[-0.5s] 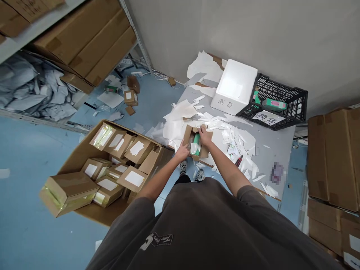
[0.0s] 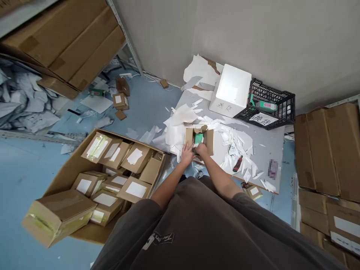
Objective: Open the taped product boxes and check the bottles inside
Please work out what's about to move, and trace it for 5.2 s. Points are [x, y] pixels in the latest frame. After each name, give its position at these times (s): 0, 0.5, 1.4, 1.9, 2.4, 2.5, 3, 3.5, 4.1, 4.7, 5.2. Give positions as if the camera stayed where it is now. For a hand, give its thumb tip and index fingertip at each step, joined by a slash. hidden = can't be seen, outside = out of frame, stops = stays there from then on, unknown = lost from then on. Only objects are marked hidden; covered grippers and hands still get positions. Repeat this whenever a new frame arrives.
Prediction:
small brown cardboard box: [199, 141] [195, 143] [191, 138] [195, 138] [200, 138] stops
green product box: [199, 140] [195, 141] [204, 141] [224, 146] [222, 152] stops
left hand: [195, 157]/[194, 156] [193, 157]/[192, 156] [188, 153]/[186, 142] [195, 150]/[195, 142] [221, 156]/[225, 146] [220, 155]/[225, 147] [220, 157]/[229, 145] [223, 144]/[225, 137] [223, 151]/[228, 145] [223, 145]/[225, 140] [222, 157]/[225, 146]
right hand: [195, 147]/[199, 145] [191, 143]/[198, 140] [201, 143]/[210, 140] [221, 149]/[228, 147] [218, 161]/[226, 151] [222, 163]/[227, 150] [220, 157]/[222, 144] [220, 156]/[224, 147] [224, 153]/[227, 147] [225, 158]/[226, 145] [227, 157]/[226, 146]

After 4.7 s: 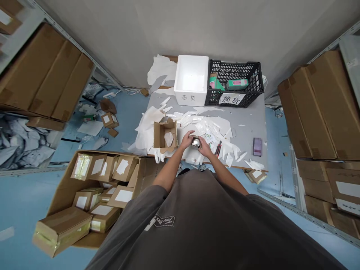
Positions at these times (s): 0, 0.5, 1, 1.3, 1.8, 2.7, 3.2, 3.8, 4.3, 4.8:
cream bottle with steel cap: [196, 142] [196, 142] [196, 142] [198, 141] [202, 133] [205, 117] [204, 117] [200, 118] [201, 121] [203, 131]
left hand: [193, 137]/[196, 132] [194, 149]/[197, 137] [197, 149]/[198, 137] [199, 148]/[198, 138] [201, 146]/[195, 126] [207, 136]/[198, 115] [206, 136]/[195, 113] [202, 138]/[193, 114] [203, 140]/[194, 116] [198, 149]/[200, 134]
right hand: [198, 149]/[197, 136] [199, 147]/[197, 137] [194, 148]/[195, 140] [198, 146]/[198, 138] [204, 127]/[208, 119] [199, 128]/[211, 106] [198, 126]/[212, 106] [196, 130]/[206, 108] [195, 129]/[208, 109] [199, 134]/[207, 124]

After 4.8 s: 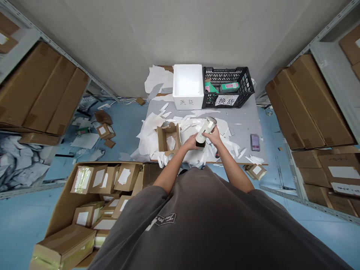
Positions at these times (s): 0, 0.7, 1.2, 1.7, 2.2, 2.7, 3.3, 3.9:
cream bottle with steel cap: [205, 130] [205, 134] [202, 141] [201, 142] [198, 144] [197, 143] hidden hidden
left hand: [201, 149]/[202, 134] [202, 150]/[200, 139] [198, 151]/[198, 138] [199, 146]/[204, 137] [198, 144]/[196, 138] [198, 144]/[195, 140] [200, 146]/[198, 140] [203, 148]/[198, 141]
right hand: [202, 133]/[208, 123] [202, 136]/[208, 129] [200, 146]/[202, 137] [199, 148]/[199, 138] [201, 150]/[201, 139] [201, 149]/[204, 138] [201, 149]/[201, 145] [203, 150]/[203, 143]

